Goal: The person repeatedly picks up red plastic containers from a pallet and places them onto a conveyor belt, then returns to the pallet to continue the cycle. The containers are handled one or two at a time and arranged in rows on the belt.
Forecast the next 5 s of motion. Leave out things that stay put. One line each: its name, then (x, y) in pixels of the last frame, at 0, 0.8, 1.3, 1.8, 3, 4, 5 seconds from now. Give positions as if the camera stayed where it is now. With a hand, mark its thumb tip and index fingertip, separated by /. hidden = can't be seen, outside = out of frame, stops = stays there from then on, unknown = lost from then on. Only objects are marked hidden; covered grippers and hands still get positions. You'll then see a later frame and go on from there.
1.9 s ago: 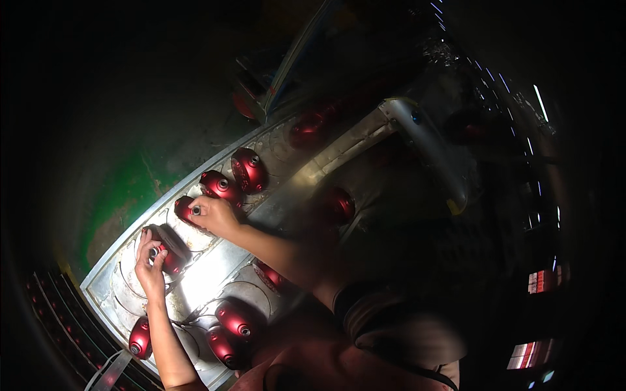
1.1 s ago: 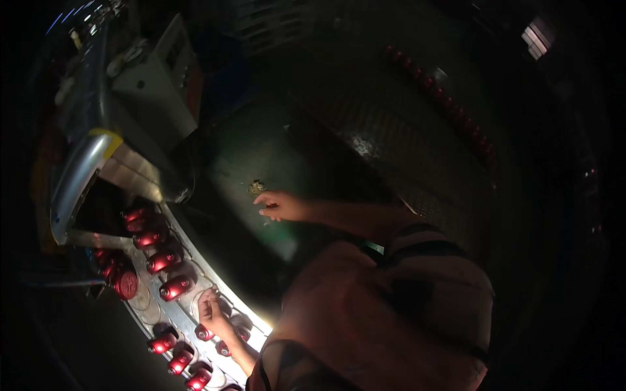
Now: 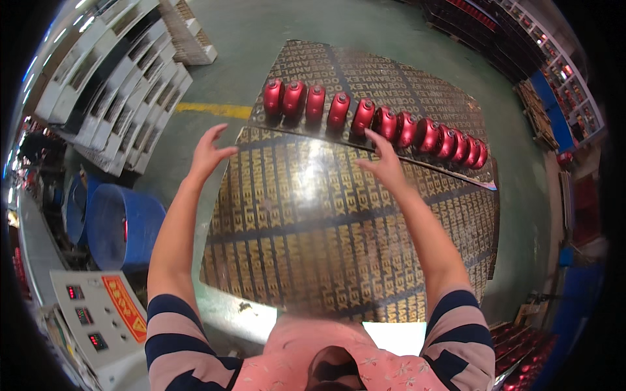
red plastic container: (273, 99) (273, 101) (262, 104) (210, 249) outside outside outside
red plastic container: (293, 101) (294, 99) (285, 86) (231, 225) outside outside outside
red plastic container: (315, 104) (316, 99) (314, 96) (300, 171) outside outside hidden
red plastic container: (338, 110) (340, 113) (337, 116) (341, 187) outside hidden hidden
left hand: (234, 151)/(225, 127) (299, 92)/(303, 82) (281, 85)/(279, 76) (211, 236)/(208, 224) outside outside outside
right hand: (357, 163)/(367, 131) (324, 95)/(326, 88) (321, 94)/(322, 89) (319, 183)/(313, 170) outside outside outside

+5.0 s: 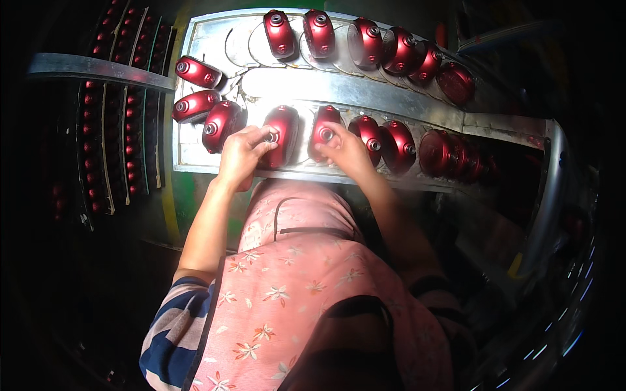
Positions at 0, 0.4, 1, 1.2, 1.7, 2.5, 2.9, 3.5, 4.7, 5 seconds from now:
red plastic container: (243, 178) (251, 167) (396, 64) (405, 56) (415, 38) hidden hidden hidden hidden hidden
red plastic container: (280, 135) (305, 134) hidden hidden hidden hidden hidden hidden hidden hidden
red plastic container: hidden hidden (408, 62) (417, 60) (442, 51) hidden hidden hidden hidden hidden
red plastic container: (304, 358) (304, 358) (304, 358) (304, 358) (304, 358) (304, 358) (304, 358) (304, 358) (312, 349) (324, 342)
red plastic container: (294, 359) (294, 359) (294, 359) (294, 359) (294, 359) (294, 359) (294, 359) (294, 359) (300, 356) (334, 326)
red plastic container: (284, 360) (284, 360) (284, 360) (284, 360) (284, 360) (284, 360) (284, 360) (284, 360) (273, 351) (291, 332)
red plastic container: (272, 360) (272, 360) (272, 360) (272, 360) (272, 360) (272, 360) (272, 360) (276, 357) (262, 351) (276, 338)
left hand: (272, 145)/(270, 132) (260, 146)/(261, 123) (394, 36)/(396, 35) (412, 34)/(416, 33) (404, 11)/(403, 11) (420, 240)/(423, 242) (383, 286)/(384, 287) (309, 352)/(312, 358) (303, 348)/(303, 352) (331, 320)/(331, 324)
right hand: (320, 147)/(326, 123) (339, 142)/(344, 131) (411, 66)/(415, 60) (421, 62)/(425, 60) (437, 61)/(448, 56) (377, 285)/(378, 287) (283, 300)/(275, 303) (280, 355)/(277, 363) (269, 350)/(269, 353) (289, 334)/(290, 336)

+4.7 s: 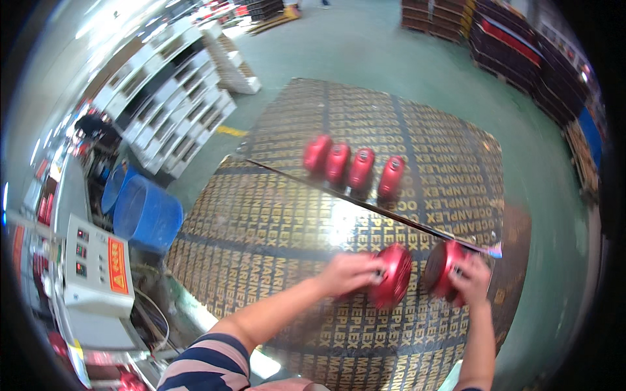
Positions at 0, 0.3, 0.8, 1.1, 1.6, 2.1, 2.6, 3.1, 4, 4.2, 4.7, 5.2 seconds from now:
red plastic container: (352, 286) (282, 370) outside outside hidden hidden hidden hidden outside outside outside outside
red plastic container: (391, 276) (265, 360) outside outside hidden hidden hidden hidden outside outside hidden hidden
red plastic container: (445, 269) (359, 351) (219, 379) outside outside outside outside hidden hidden hidden hidden hidden
red plastic container: (460, 291) outside outside outside outside outside outside hidden hidden hidden hidden hidden
left hand: (376, 280)/(385, 267) (267, 366)/(271, 355) outside outside unknown
right hand: (451, 273)/(456, 266) (364, 350)/(367, 342) (222, 379)/(205, 377) outside outside outside outside outside outside outside (165, 382)/(164, 382) (146, 375)/(142, 373)

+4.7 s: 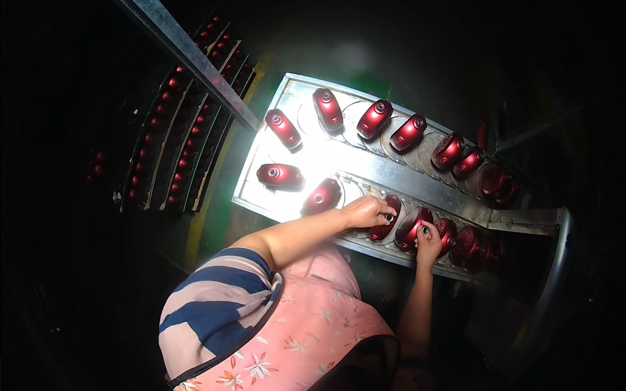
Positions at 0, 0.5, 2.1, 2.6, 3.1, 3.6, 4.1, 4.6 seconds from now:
red plastic container: (383, 219) (404, 218) hidden hidden hidden hidden hidden hidden
red plastic container: hidden hidden (107, 183) (105, 190) (112, 206) (174, 195) (386, 115) (371, 120)
red plastic container: hidden hidden (98, 168) (97, 169) (107, 186) (191, 195) (424, 114) (402, 119)
red plastic container: hidden hidden (116, 173) (112, 178) (133, 183) (321, 240) (459, 138) (418, 136)
red plastic container: hidden hidden (117, 159) (128, 177) (144, 202) (330, 278) (468, 176) (439, 165)
left hand: (387, 224)/(396, 212) (407, 203)/(413, 196) (98, 170)/(97, 168) (101, 165)/(100, 162) (101, 188)/(100, 184) (178, 190)/(179, 180) (421, 109)/(423, 104) (396, 122)/(398, 115)
right hand: (418, 228)/(421, 222) (449, 224)/(459, 214) (110, 168)/(105, 168) (109, 180)/(108, 178) (137, 196)/(135, 189) (328, 245)/(334, 241) (459, 136)/(461, 131) (423, 134)/(424, 128)

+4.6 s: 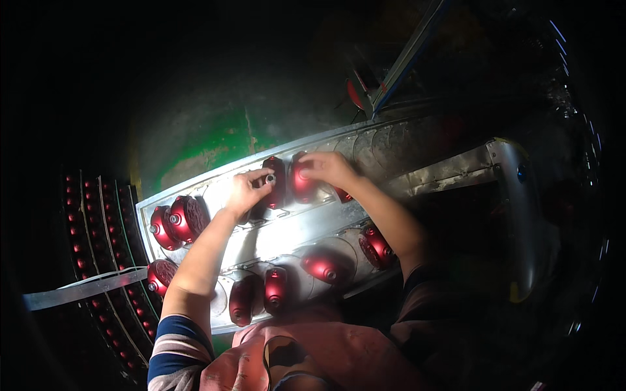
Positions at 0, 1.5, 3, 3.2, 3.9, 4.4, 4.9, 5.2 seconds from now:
red plastic container: hidden (100, 375) (108, 366) (108, 365) (111, 364) (119, 382) (109, 355) (124, 361)
red plastic container: hidden (94, 367) (92, 361) (92, 361) (95, 361) (100, 380) (95, 349) (118, 363)
red plastic container: hidden (86, 345) (86, 345) (86, 346) (89, 341) (84, 354) (108, 345) (187, 385)
red plastic container: (91, 352) (91, 352) (93, 334) (91, 337) (90, 331) (93, 352) (127, 380) outside
left hand: (271, 187)/(270, 175) outside (93, 349)/(93, 349) (93, 349)/(93, 349) (95, 350)/(95, 350) (109, 372)/(108, 373) (104, 344)/(102, 344) (123, 347)/(120, 346)
right hand: (307, 171)/(305, 164) (112, 348)/(101, 344) (89, 343)/(83, 335) (87, 344)/(81, 333) (88, 339)/(88, 338) (86, 348)/(84, 347) (119, 356)/(116, 352) outside

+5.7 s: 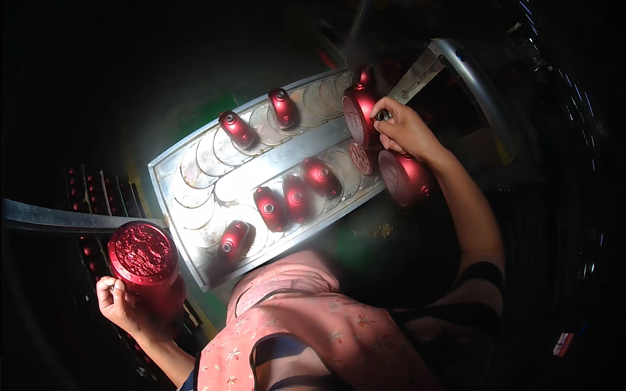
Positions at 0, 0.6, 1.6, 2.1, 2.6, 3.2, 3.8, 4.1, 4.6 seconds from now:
red plastic container: (164, 296) (160, 301) (232, 254) (287, 228) (290, 171) hidden hidden hidden hidden
red plastic container: (143, 256) (141, 267) (248, 224) hidden hidden hidden hidden hidden hidden
red plastic container: (361, 115) (285, 116) hidden hidden hidden hidden hidden hidden hidden
red plastic container: (403, 178) (313, 145) hidden hidden hidden hidden hidden hidden hidden
dark plywood sheet with gold lettering: hidden hidden hidden hidden hidden (398, 342) (390, 358) (397, 365) (404, 387)
left hand: (116, 281)/(112, 281) (119, 287)/(114, 286) (238, 239)/(238, 234) (294, 211)/(293, 205) (294, 144)/(291, 134) (378, 234)/(380, 230) (429, 263)/(415, 252) (454, 267)/(445, 263) (477, 294)/(468, 281)
right hand: (376, 126)/(373, 119) (282, 110)/(281, 107) (383, 153)/(390, 128) (393, 146)/(408, 132) (407, 188)/(428, 180) (333, 376)/(335, 384) (316, 381)/(307, 378) outside/(319, 386) outside

